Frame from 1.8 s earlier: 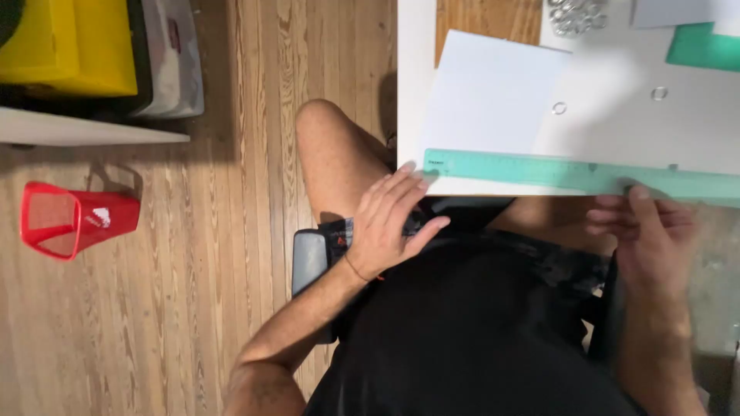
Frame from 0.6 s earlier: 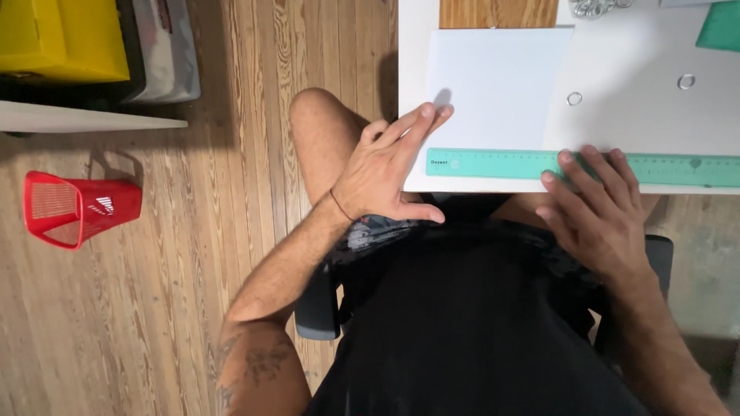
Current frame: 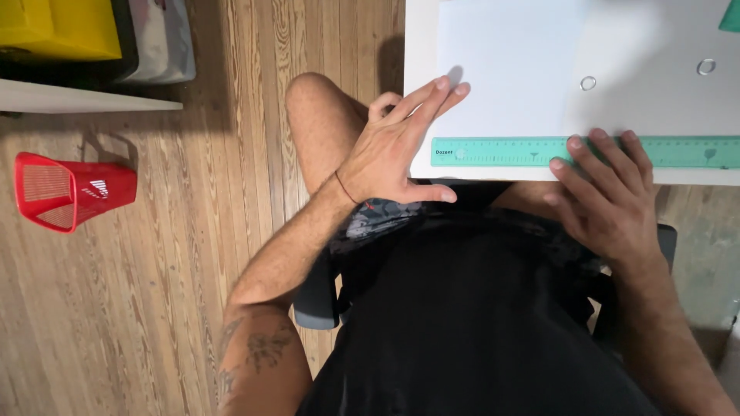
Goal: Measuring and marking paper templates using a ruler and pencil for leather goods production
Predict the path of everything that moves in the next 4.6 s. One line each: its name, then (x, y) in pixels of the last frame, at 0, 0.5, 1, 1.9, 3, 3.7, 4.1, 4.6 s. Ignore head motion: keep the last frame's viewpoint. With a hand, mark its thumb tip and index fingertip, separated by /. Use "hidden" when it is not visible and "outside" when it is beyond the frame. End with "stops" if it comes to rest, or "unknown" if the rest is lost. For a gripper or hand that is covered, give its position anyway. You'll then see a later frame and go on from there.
green transparent ruler: (619, 151) (618, 154) (653, 192) (612, 209) (607, 214) stops
white paper template: (506, 75) (508, 77) (464, 72) (467, 91) stops
left hand: (459, 202)/(443, 84) (460, 191)/(445, 84) (458, 216)/(453, 122) (495, 255)/(498, 153) (503, 249)/(508, 156) (509, 246)/(508, 155) stops
right hand: (547, 192)/(554, 166) (553, 184)/(555, 170) (617, 196)/(626, 184) (591, 206)/(574, 187) (567, 212)/(570, 195) (607, 215)/(627, 182) outside outside

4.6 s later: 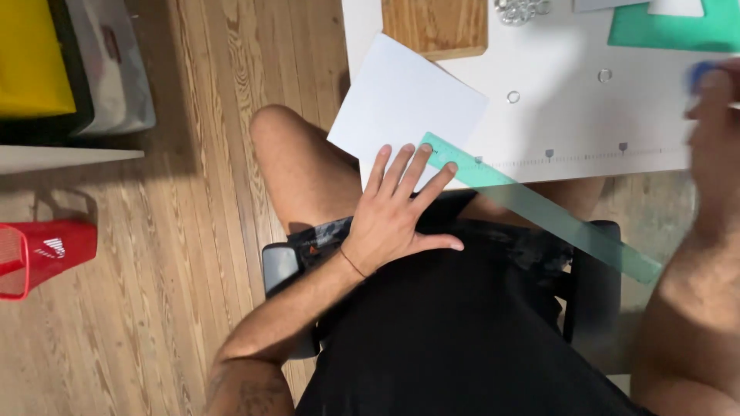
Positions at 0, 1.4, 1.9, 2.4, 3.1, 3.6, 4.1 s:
green transparent ruler: (541, 209) (534, 209) (532, 212) (532, 214) (607, 204) (584, 190) (536, 150)
white paper template: (407, 112) (401, 115) (399, 116) (401, 117) (428, 144) (439, 147) (428, 128)
blue tailor's chalk: (702, 77) (441, 123) (438, 127) (464, 105) (660, 195) (609, 165) (537, 129)
left hand: (465, 249)/(452, 164) (465, 247)/(451, 165) (464, 249)/(450, 166) (464, 249)/(451, 167) (427, 199)/(432, 143) (429, 187)/(414, 132) (408, 203)/(391, 113)
right hand: (690, 68)/(681, 71) (441, 123)/(432, 125) (440, 124)/(430, 126) (466, 108)/(456, 106) (653, 195)/(655, 186) (608, 171)/(611, 158) (543, 128)/(535, 128)

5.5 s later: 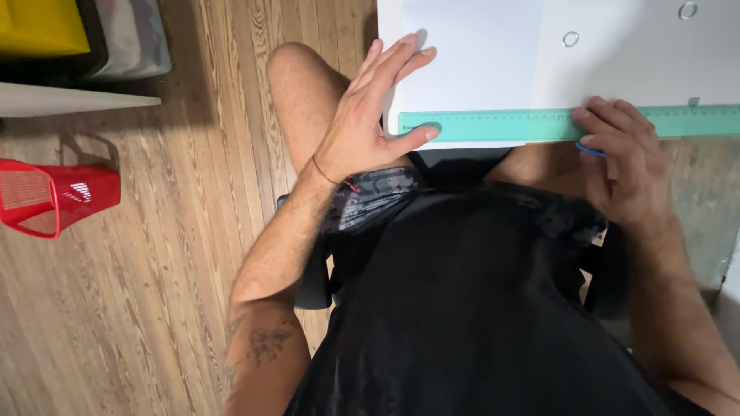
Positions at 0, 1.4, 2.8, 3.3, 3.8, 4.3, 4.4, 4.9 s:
blue tailor's chalk: (591, 149) (592, 146) (505, 95) (502, 97) (502, 96) (501, 100) (499, 101) (518, 86)
right hand: (592, 144)/(587, 143) (591, 140)/(589, 139) (495, 102)/(496, 89) (492, 100)/(492, 87) (492, 99)/(489, 87) (491, 101)/(488, 97) (491, 101)/(488, 97) (510, 91)/(511, 78)

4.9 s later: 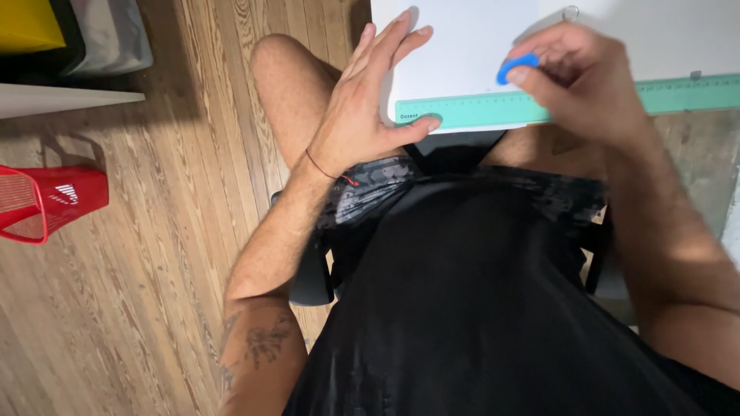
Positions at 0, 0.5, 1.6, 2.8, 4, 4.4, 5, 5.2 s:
green transparent ruler: (576, 102) (572, 107) (574, 107) (617, 97) (718, 153) outside outside outside
white paper template: (465, 54) (464, 60) (466, 62) (500, 57) stops
white paper template: hidden hidden hidden hidden outside outside (535, 93) (571, 88)
blue tailor's chalk: (517, 68) (448, 82) (452, 90) (704, 19) (697, 27) stops
left hand: (445, 121)/(410, 23) (445, 124)/(405, 20) (445, 124)/(407, 23) (446, 145)/(454, 123) outside unknown
right hand: (509, 74)/(510, 61) (440, 89)/(436, 76) (440, 94)/(437, 84) (711, 39)/(708, 21) (736, 114)/outside outside outside (677, 104)/(712, 148)

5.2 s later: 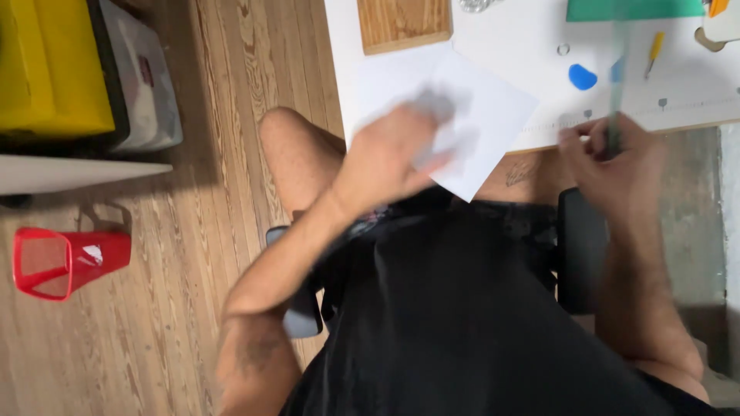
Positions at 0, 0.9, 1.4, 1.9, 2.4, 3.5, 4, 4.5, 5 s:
green transparent ruler: (619, 64) (611, 54) (559, 56) (426, 132) (589, 35) (545, 55) (555, 49) (551, 53) (524, 173)
white paper template: (376, 87) (376, 87) (376, 87) (376, 87) (384, 97) (395, 117) (395, 117) (395, 117) (373, 118)
white paper template: (465, 121) (372, 118) (401, 112) (395, 116) (399, 109) (405, 109) (372, 44) (406, 79) (379, 100)
left hand: (462, 169)/(449, 122) (368, 69)/(362, 65) (376, 55)/(389, 59) (381, 178)/(383, 164) (357, 148)/(356, 134) (388, 165)/(396, 154) (304, 57)/(308, 39) (387, 141)/(400, 128) (394, 166)/(393, 144)
right hand: (570, 133)/(602, 162) (567, 122)/(592, 158) (535, 115)/(549, 121) (451, 144)/(460, 132) (570, 65)/(576, 80) (567, 110)/(589, 96) (566, 92)/(584, 107) (563, 135)/(576, 113) (526, 212)/(542, 165)

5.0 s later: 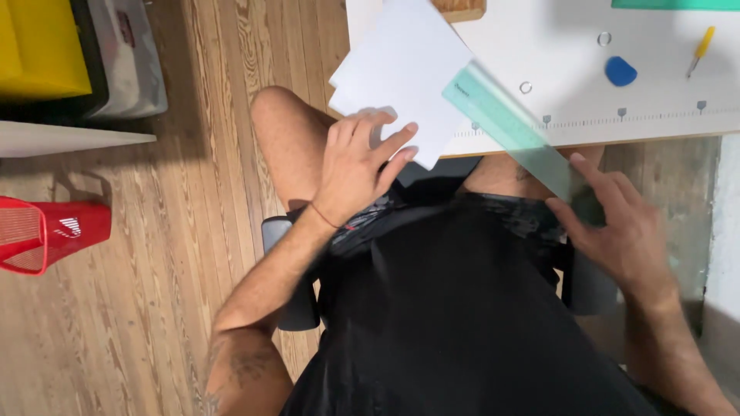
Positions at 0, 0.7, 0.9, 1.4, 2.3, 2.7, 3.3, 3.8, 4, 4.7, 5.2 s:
green transparent ruler: (549, 168) (541, 169) (543, 171) (543, 172) (541, 175) (538, 177) (532, 173) stops
white paper template: (397, 98) (408, 94) (411, 90) (411, 91) (405, 85) (401, 88) (396, 91) stops
blue tailor's chalk: (621, 72) (621, 72) (621, 72) (621, 72) (611, 71) (551, 45) (439, 79) (436, 85) (439, 78) (439, 86) (465, 45)
left hand: (412, 153)/(413, 127) (453, 183)/(446, 126) (459, 185)/(451, 126) (458, 185)/(455, 124) (461, 194)/(453, 124) stops
right hand: (547, 209)/(571, 160) (530, 197)/(534, 157) (532, 200)/(536, 162) (531, 200)/(536, 163) (611, 85)/(625, 60) (555, 54)/(552, 43) (440, 88)/(431, 85) (438, 88)/(431, 89) (438, 80)/(435, 83) (438, 86)/(433, 90) (470, 59)/(467, 52)

